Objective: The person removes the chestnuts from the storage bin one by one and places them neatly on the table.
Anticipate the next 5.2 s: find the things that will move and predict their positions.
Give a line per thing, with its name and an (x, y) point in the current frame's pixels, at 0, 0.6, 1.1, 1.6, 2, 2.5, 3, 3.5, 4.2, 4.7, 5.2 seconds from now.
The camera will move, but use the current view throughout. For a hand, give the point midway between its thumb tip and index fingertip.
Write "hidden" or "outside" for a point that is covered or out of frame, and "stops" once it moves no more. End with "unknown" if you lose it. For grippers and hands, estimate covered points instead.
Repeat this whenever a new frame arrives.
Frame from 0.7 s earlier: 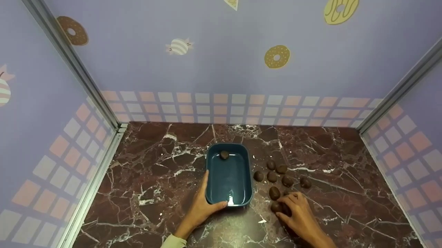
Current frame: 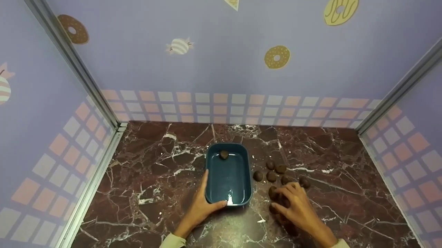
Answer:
brown chestnut: (224, 155) (224, 155) (224, 155) (224, 155) (224, 155) (224, 155) (225, 155) (222, 161) (217, 172) (216, 176) (218, 169)
right hand: (271, 195) (248, 170) (239, 166) (231, 166) (227, 165) (224, 159) (220, 157) (218, 159) (215, 169) (215, 173) (214, 168)

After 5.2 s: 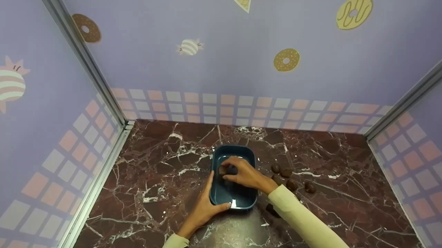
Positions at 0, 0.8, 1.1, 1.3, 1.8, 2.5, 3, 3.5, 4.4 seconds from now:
brown chestnut: (223, 170) (242, 181) (250, 184) (255, 185) (265, 189) (275, 196) (284, 201) (292, 208) (297, 211)
right hand: (219, 169) (240, 180) (247, 182) (252, 182) (262, 187) (270, 195) (281, 198) (288, 204) (291, 209)

